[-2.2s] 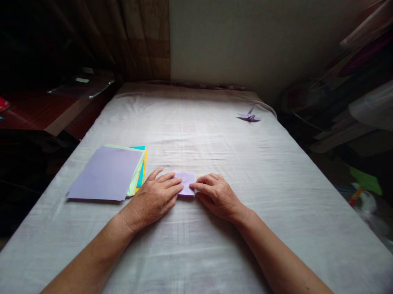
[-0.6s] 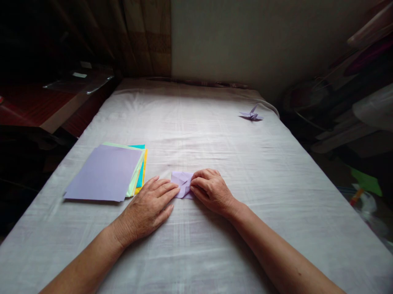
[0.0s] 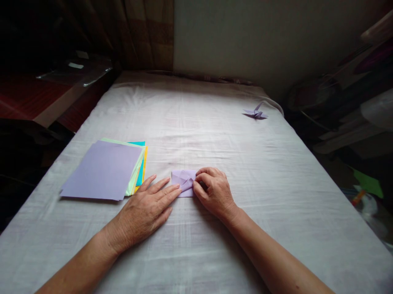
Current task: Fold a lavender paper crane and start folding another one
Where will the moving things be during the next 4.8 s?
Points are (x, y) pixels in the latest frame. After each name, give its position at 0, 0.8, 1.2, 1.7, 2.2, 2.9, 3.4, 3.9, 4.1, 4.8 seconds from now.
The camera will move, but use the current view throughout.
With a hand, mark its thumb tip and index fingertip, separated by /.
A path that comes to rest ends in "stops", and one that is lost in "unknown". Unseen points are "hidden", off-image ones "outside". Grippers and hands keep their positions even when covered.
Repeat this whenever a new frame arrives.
partly folded lavender paper: (184, 183) (184, 183) (182, 181) (184, 183) (181, 183) (186, 180) (193, 183) (195, 185) (193, 185) (184, 184)
left hand: (169, 205)/(183, 191) (171, 207)/(183, 192) (175, 210)/(183, 192) (174, 210)/(182, 192) (176, 214)/(180, 193) (169, 209)/(173, 196) (192, 208)/(191, 188) (186, 191)/(190, 183) (184, 186)/(189, 180) (184, 198)/(188, 192)
right hand: (196, 181)/(195, 186) (193, 181)/(196, 186) (187, 182)/(193, 179) (197, 177)/(199, 175) (185, 200)/(181, 178) (189, 193)/(189, 174) (200, 193)/(200, 178) (209, 198)/(199, 183) (205, 197)/(197, 185) (192, 199)/(188, 196)

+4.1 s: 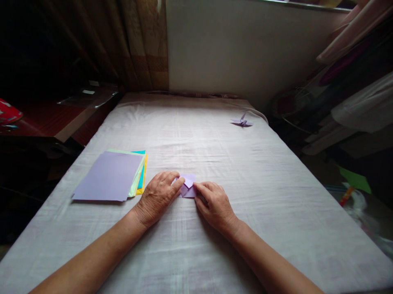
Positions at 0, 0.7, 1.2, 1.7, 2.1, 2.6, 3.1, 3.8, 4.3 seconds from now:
partly folded lavender paper: (188, 185) (180, 185) stops
left hand: (180, 186)/(184, 181) (180, 197)/(184, 192) (173, 198)/(175, 199) (174, 193)/(173, 196) (173, 192)/(170, 196) (172, 193)/(170, 196) (170, 195)/(170, 194) (166, 195)/(168, 193) (170, 189)/(176, 184)
right hand: (199, 196)/(192, 185) (187, 197)/(184, 196) (186, 195)/(185, 196) (185, 190)/(188, 194) (184, 189)/(188, 193) (184, 190)/(186, 191) (186, 192)/(186, 192) (187, 192)/(186, 191) (194, 187)/(190, 182)

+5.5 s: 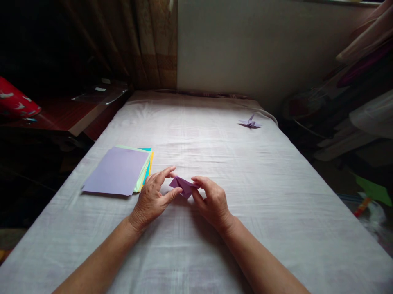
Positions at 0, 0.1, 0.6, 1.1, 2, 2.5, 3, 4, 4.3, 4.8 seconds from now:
partly folded lavender paper: (184, 187) (185, 186) (189, 181) (185, 190) (184, 187) (184, 188) (184, 187) (184, 187) (185, 187) (191, 188)
left hand: (179, 187)/(176, 169) (180, 185)/(180, 180) (177, 185)/(183, 182) (179, 204)/(182, 199) (175, 190)/(173, 194) (176, 191)/(172, 194) (175, 191)/(173, 194) (171, 190)/(174, 191) (182, 205)/(186, 198) (184, 203)/(187, 192)
right hand: (197, 188)/(191, 181) (197, 188)/(190, 182) (200, 189)/(194, 191) (192, 204)/(187, 200) (193, 190)/(194, 195) (193, 194)/(195, 198) (194, 195)/(191, 195) (196, 196)/(196, 194) (197, 195)/(188, 180) (200, 183)/(192, 178)

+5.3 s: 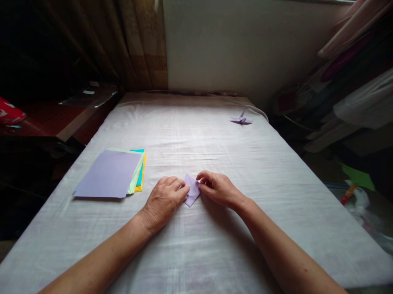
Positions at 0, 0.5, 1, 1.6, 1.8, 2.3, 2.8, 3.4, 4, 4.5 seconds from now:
partly folded lavender paper: (192, 190) (190, 188) (188, 191) (186, 191) (186, 191) (186, 190) (186, 191) (183, 191) (182, 192) (186, 188)
left hand: (187, 194)/(189, 189) (190, 202)/(190, 197) (183, 201)/(187, 200) (183, 194)/(185, 186) (182, 194)/(183, 185) (184, 197)/(187, 193) (182, 206)/(187, 196) (180, 207)/(186, 197) (169, 201)/(174, 193) (177, 190)/(181, 187)
right hand: (200, 186)/(196, 182) (192, 197)/(193, 200) (198, 190)/(196, 190) (194, 188)/(193, 188) (195, 188)/(191, 182) (193, 187)/(191, 188) (196, 186)/(199, 184) (190, 208)/(187, 186) (194, 204)/(192, 184) (192, 194)/(189, 180)

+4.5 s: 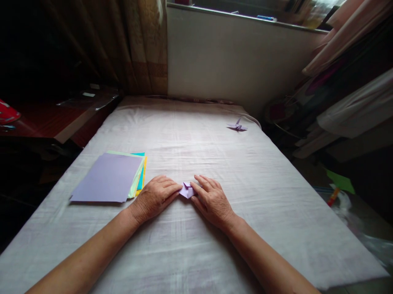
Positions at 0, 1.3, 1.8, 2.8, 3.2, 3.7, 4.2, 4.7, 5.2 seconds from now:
partly folded lavender paper: (187, 191) (187, 179) (187, 184) (186, 189) (186, 189) (190, 186) (186, 174) (185, 166) (186, 166)
left hand: (179, 194)/(182, 191) (183, 183)/(182, 188) (182, 181)/(181, 190) (180, 182)/(184, 177) (179, 181)/(181, 184) (183, 189)/(178, 190) (174, 174)/(181, 173) (182, 174)/(184, 168) (184, 174)/(186, 174)
right hand: (193, 197)/(190, 183) (196, 181)/(192, 173) (191, 188)/(192, 167) (195, 190)/(190, 181) (196, 188)/(196, 189) (199, 181)/(198, 178) (193, 171)/(191, 167) (191, 160)/(190, 163) (191, 160)/(190, 163)

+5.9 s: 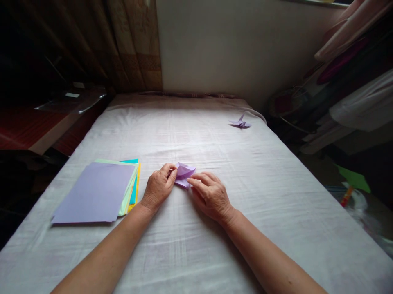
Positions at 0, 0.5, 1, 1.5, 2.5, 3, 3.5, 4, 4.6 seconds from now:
partly folded lavender paper: (184, 175) (185, 174) (185, 172) (180, 171) (178, 173) (177, 173) (176, 175) stops
left hand: (175, 171)/(176, 171) (175, 174)/(181, 172) (178, 171)/(179, 168) (174, 165)/(171, 148) (177, 160)/(176, 165) (174, 157)/(175, 159) (174, 156)/(175, 156) (178, 160)/(175, 158) (178, 160)/(176, 158)
right hand: (193, 186)/(184, 182) (188, 190)/(183, 187) (188, 190)/(182, 188) (196, 176)/(191, 173) (185, 164)/(187, 167) (184, 166)/(184, 167) (184, 166)/(182, 169) (183, 170)/(182, 170) (186, 170)/(185, 170)

